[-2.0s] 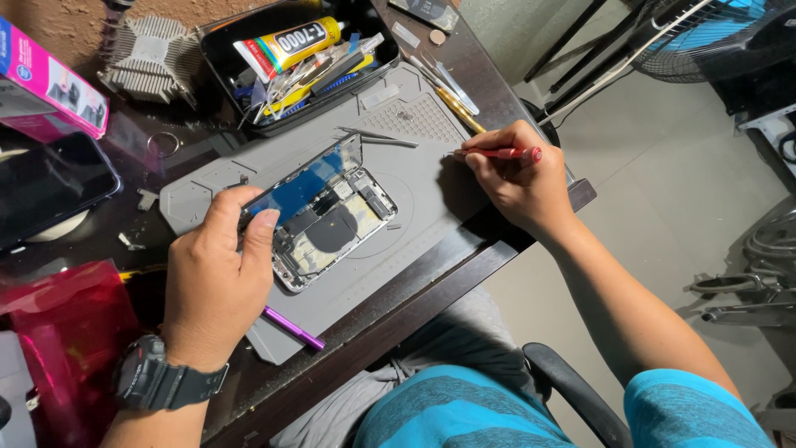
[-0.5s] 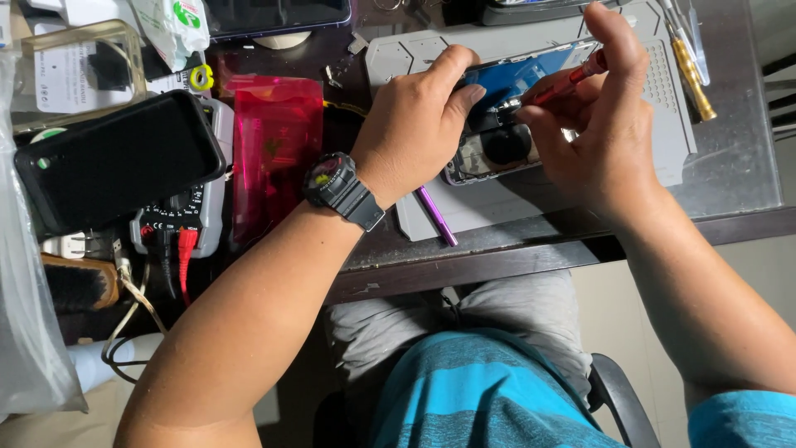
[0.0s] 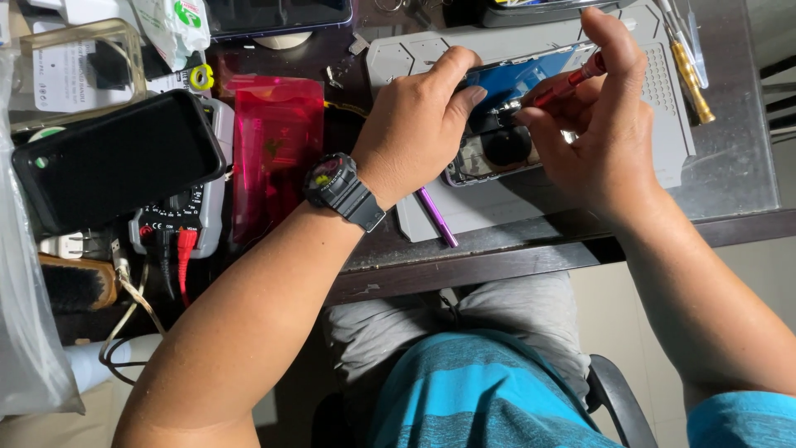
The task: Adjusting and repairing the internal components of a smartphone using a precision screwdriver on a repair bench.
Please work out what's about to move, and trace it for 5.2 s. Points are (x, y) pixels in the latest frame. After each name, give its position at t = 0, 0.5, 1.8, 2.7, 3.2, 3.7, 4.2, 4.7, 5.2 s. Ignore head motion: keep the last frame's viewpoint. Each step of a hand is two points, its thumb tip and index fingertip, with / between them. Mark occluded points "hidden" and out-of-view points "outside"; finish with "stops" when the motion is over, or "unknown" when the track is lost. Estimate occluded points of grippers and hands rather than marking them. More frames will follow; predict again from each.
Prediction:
red precision screwdriver: (563, 85) (548, 96) (546, 84) (547, 78) (546, 79) (548, 79) (548, 78) (547, 78) (543, 72)
right hand: (534, 114)/(594, 21) (515, 118)/(560, 36) (536, 90)/(545, 26) (531, 95)/(549, 21) (536, 87)/(544, 25) (529, 89)/(547, 24) (519, 91)/(549, 29) (525, 91)/(545, 27) (524, 75)/(541, 18)

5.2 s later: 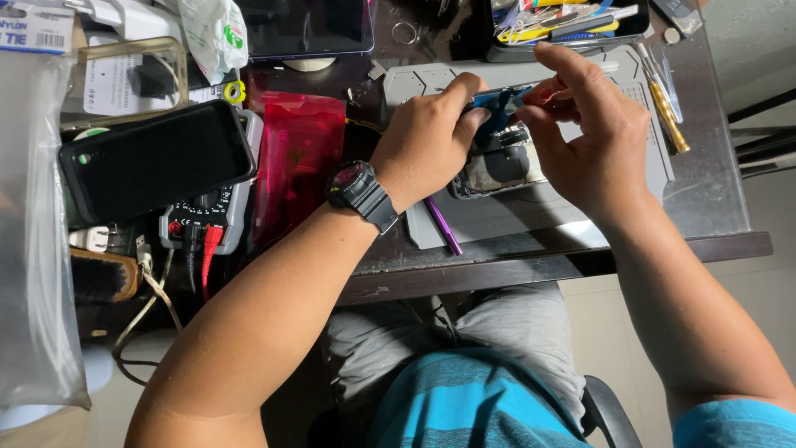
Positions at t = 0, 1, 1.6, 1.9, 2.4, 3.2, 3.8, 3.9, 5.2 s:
right hand: (526, 103)/(541, 55) (524, 100)/(543, 54) (527, 99)/(544, 54) (527, 100)/(544, 54) (523, 106)/(540, 57) (545, 110)/(564, 58) (539, 116)/(552, 66) stops

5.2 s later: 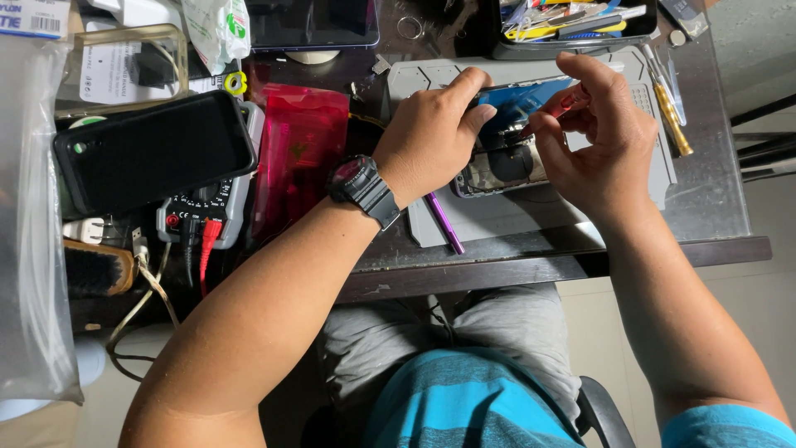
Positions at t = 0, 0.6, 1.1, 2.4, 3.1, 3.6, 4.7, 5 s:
opened smartphone with hinged screen: (509, 136) (509, 136) (509, 135) (525, 135) (531, 141) (531, 144) (532, 157) (534, 155)
red precision screwdriver: (558, 108) (558, 108) (558, 108) (651, 137) (629, 170) hidden (634, 208) (634, 208)
left hand: (496, 108)/(486, 91) (493, 110)/(486, 90) (493, 110)/(486, 90) (482, 117)/(491, 95) (482, 127)/(499, 102) (487, 136)/(504, 108) (481, 157)/(503, 135) (483, 160)/(502, 136)
right hand: (540, 113)/(561, 66) (544, 112)/(563, 67) (544, 111)/(563, 66) (641, 135)/(703, 127) (634, 173)/(632, 171) (568, 207)/(552, 193) (660, 116)/(643, 114) (591, 84)/(582, 83)

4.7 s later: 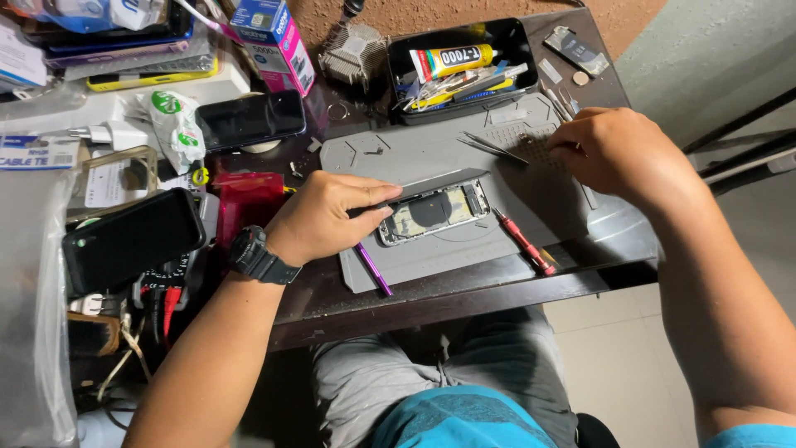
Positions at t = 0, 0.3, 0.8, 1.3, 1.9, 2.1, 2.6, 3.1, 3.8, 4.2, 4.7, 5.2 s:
opened smartphone with hinged screen: (430, 207) (432, 205) (431, 210) (430, 208) (431, 208) (430, 206) (422, 205) (419, 204) (400, 209) (395, 209) (406, 203) (410, 202)
small thin metal bracket: (374, 152) (374, 152) (374, 152) (374, 152) hidden hidden hidden (433, 202) hidden hidden hidden hidden
left hand: (387, 212)/(400, 192) (389, 214)/(399, 193) (386, 217)/(400, 197) (386, 216)/(400, 196) (372, 210)/(394, 193) (372, 210)/(393, 191) (377, 199)/(395, 183) (374, 199)/(395, 179) stops
right hand: (563, 152)/(553, 151) (472, 140)/(470, 139) (392, 145)/(389, 154) (386, 146)/(395, 154) (381, 147)/(389, 151) (378, 143)/(384, 144) (459, 186)/(462, 187) (452, 211)/(447, 205) (422, 218)/(420, 214) (416, 210)/(410, 212) (426, 214)/(430, 218) (429, 212)/(426, 216)

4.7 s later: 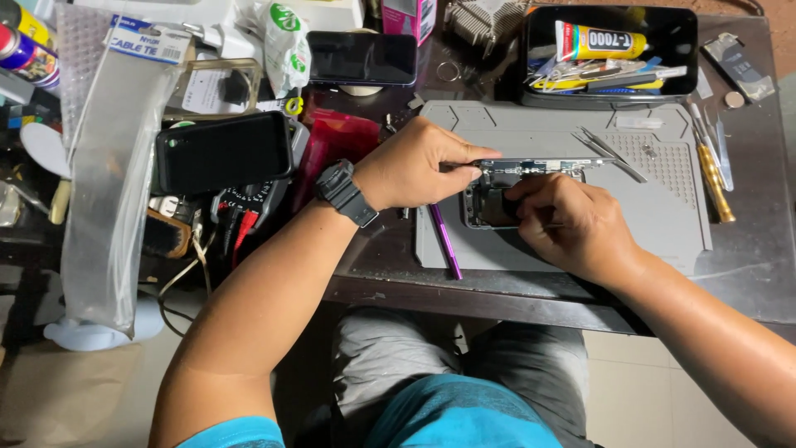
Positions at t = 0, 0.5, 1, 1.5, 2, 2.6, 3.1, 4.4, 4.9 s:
small thin metal bracket: hidden hidden (524, 208) (507, 201) (509, 191) (510, 195) (517, 184) stops
right hand: (524, 204)/(529, 209) (533, 203)/(531, 207) (533, 214)/(534, 213) (523, 209)/(519, 198) (526, 204)/(521, 182) (518, 210)/(517, 184) (527, 195)/(526, 184) (534, 202)/(535, 188) (537, 200)/(535, 185)

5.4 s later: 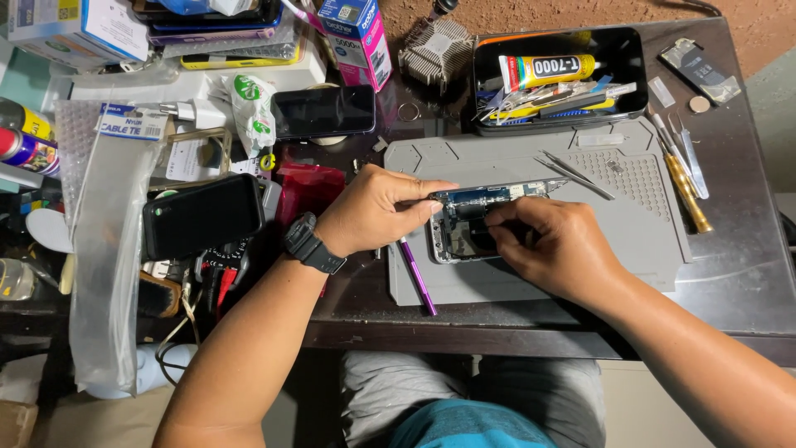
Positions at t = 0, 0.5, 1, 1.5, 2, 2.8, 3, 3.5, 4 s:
opened smartphone with hinged screen: (479, 218) (492, 218) (488, 221) (488, 219) (487, 212) (489, 209) (489, 220) (492, 231) (493, 229)
small thin metal bracket: (521, 203) (571, 184) (509, 243) (517, 236) (517, 217) (612, 188) (630, 200) (633, 192) (620, 197)
left hand: (434, 204)/(455, 187) (437, 203)/(453, 188) (434, 206)/(455, 193) (435, 203)/(448, 192) (425, 200)/(441, 179) (423, 195)/(435, 184) (428, 205)/(438, 203) (424, 224)/(444, 216) (423, 232)/(443, 223)
right hand: (501, 236)/(493, 223) (590, 179)/(602, 188) (544, 246)/(532, 244) (539, 231)/(539, 237) (537, 223)/(534, 211) (637, 198)/(634, 182) (654, 207)/(648, 204) (651, 204)/(653, 190) (636, 215)/(642, 206)

